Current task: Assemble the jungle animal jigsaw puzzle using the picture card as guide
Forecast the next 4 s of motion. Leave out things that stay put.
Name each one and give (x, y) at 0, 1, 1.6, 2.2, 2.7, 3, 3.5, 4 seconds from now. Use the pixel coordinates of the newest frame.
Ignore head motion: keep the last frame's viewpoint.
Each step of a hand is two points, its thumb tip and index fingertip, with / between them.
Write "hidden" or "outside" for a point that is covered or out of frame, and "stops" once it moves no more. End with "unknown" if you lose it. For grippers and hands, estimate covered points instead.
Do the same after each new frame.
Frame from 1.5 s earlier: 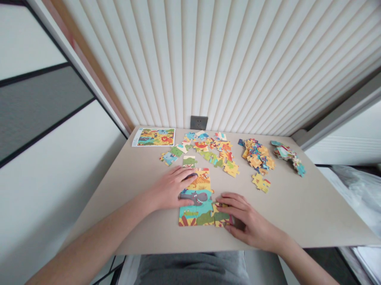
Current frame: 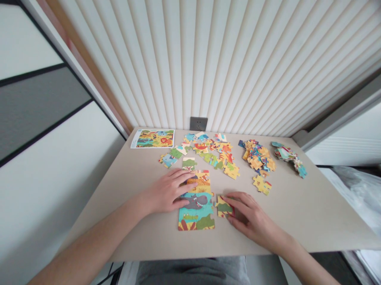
puzzle piece with brown tree branches: (224, 207) (226, 190) stops
green treetop puzzle piece: (177, 152) (177, 152) (178, 151) (173, 149) (188, 161) (193, 168) (194, 182) (173, 160)
left hand: (188, 201)/(197, 186) (190, 199)/(196, 186) (179, 160)/(174, 147) (173, 155)/(171, 141) (187, 174)/(183, 150) (193, 182)/(190, 157) (194, 203)/(194, 170) (173, 168)/(171, 153)
right hand: (233, 216)/(223, 200) (231, 195)/(224, 182) (223, 182)/(216, 175) (225, 183)/(218, 176) (215, 180)/(210, 169) (200, 166)/(192, 161) (199, 180)/(186, 171) (199, 146)/(194, 146)

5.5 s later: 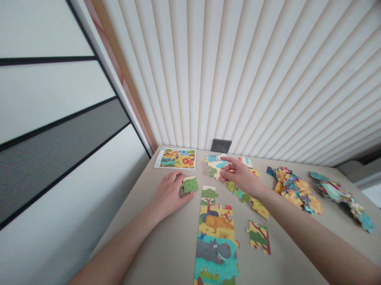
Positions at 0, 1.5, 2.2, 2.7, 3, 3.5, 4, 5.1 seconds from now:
puzzle piece with brown tree branches: (258, 237) (258, 237) (260, 239) (262, 241) (260, 233) (248, 206) stops
cream puzzle piece with leaves and blue cloud: (217, 170) (222, 195) (223, 198) (227, 200) stops
left hand: (191, 193)/(188, 179) (208, 217)/(219, 206) (209, 220)/(218, 209) (202, 218)/(207, 203) (203, 217)/(208, 201) (200, 218)/(207, 198) (201, 217)/(210, 198) (202, 229)/(208, 202)
right hand: (220, 171)/(218, 158) (226, 200)/(222, 188) (229, 204)/(220, 198) (263, 233)/(253, 222) (255, 218)/(247, 207) (240, 190)/(236, 183) (250, 207)/(244, 194) (241, 231)/(233, 225)

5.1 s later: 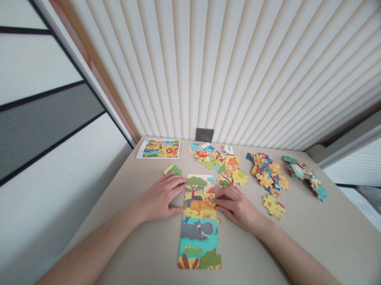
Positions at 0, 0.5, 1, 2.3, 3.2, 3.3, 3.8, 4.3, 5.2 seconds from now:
left hand: (184, 211)/(190, 187) (171, 182)/(170, 167) (173, 182)/(168, 168) (177, 182)/(179, 169) (188, 211)/(201, 198) (187, 211)/(201, 199) (187, 212)/(199, 200) (187, 206)/(197, 194) (186, 208)/(195, 196)
right hand: (218, 209)/(212, 205) (235, 189)/(230, 186) (228, 194)/(224, 187) (229, 194)/(222, 188) (229, 194)/(221, 189) (229, 194)/(221, 189) (228, 193)/(220, 186) (228, 193)/(220, 185) (237, 156)/(236, 155)

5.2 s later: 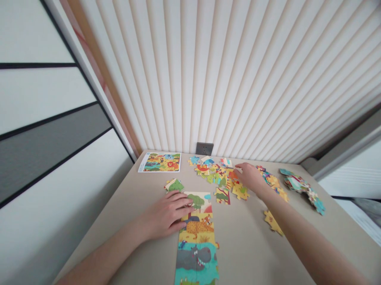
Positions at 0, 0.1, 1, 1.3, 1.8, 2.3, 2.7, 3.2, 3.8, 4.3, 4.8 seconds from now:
puzzle piece with red hill and cloud: (226, 162) (226, 162) (225, 160) (215, 188) (213, 205) (214, 207) (218, 205) stops
left hand: (188, 225)/(197, 212) (188, 225)/(197, 212) (187, 225)/(197, 213) (186, 226)/(196, 214) (183, 228)/(194, 217) (202, 223)/(211, 210) (201, 223)/(211, 211) (185, 215)/(190, 207) (181, 217)/(186, 200) (169, 269)/(179, 223) (173, 261)/(180, 220)
right hand: (236, 169)/(235, 168) (230, 164)/(233, 166) (225, 163)/(228, 157) (223, 195)/(219, 176) (221, 212)/(211, 193) (222, 214)/(212, 195) (229, 207)/(220, 200) (222, 217)/(215, 207) (221, 209)/(217, 200) (245, 219)/(238, 211) (242, 197)/(242, 185)

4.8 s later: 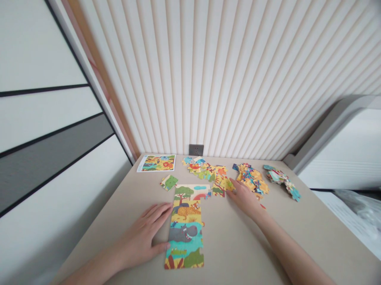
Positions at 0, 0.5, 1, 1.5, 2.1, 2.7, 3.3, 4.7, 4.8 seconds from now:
yellow puzzle piece with green patch: (228, 184) (222, 198) (219, 204) (219, 204) (220, 215) (219, 228) (230, 242) (228, 255) (225, 253)
left hand: (167, 244)/(174, 209) (160, 213)/(166, 207) (157, 189)/(161, 185) (159, 192)/(162, 188) (162, 194)/(165, 192) (162, 196)/(166, 193) (163, 201)/(169, 195) (165, 207)/(173, 200) (165, 207)/(173, 201)
right hand: (229, 189)/(229, 180) (230, 207)/(231, 185) (228, 213)/(230, 188) (228, 213)/(230, 189) (224, 226)/(225, 204) (234, 229)/(219, 214) (244, 240)/(229, 227) (235, 267)/(219, 241) (231, 267)/(219, 236)

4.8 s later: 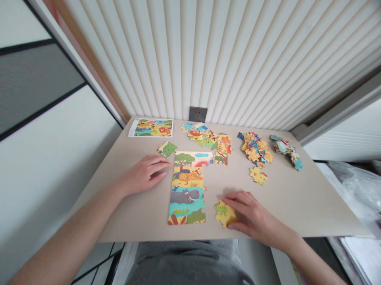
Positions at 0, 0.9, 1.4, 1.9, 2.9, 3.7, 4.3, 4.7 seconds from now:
yellow puzzle piece with green patch: (226, 213) (213, 208) (213, 208) (227, 198) (228, 180) (226, 177) stops
left hand: (164, 173)/(172, 167) (168, 183)/(178, 170) stops
right hand: (230, 224)/(220, 200) (215, 220)/(210, 192) (212, 219)/(206, 196) (227, 207)/(224, 184) (231, 188)/(227, 169) (215, 146)/(216, 138) (217, 147)/(216, 139) (225, 159)/(221, 155)

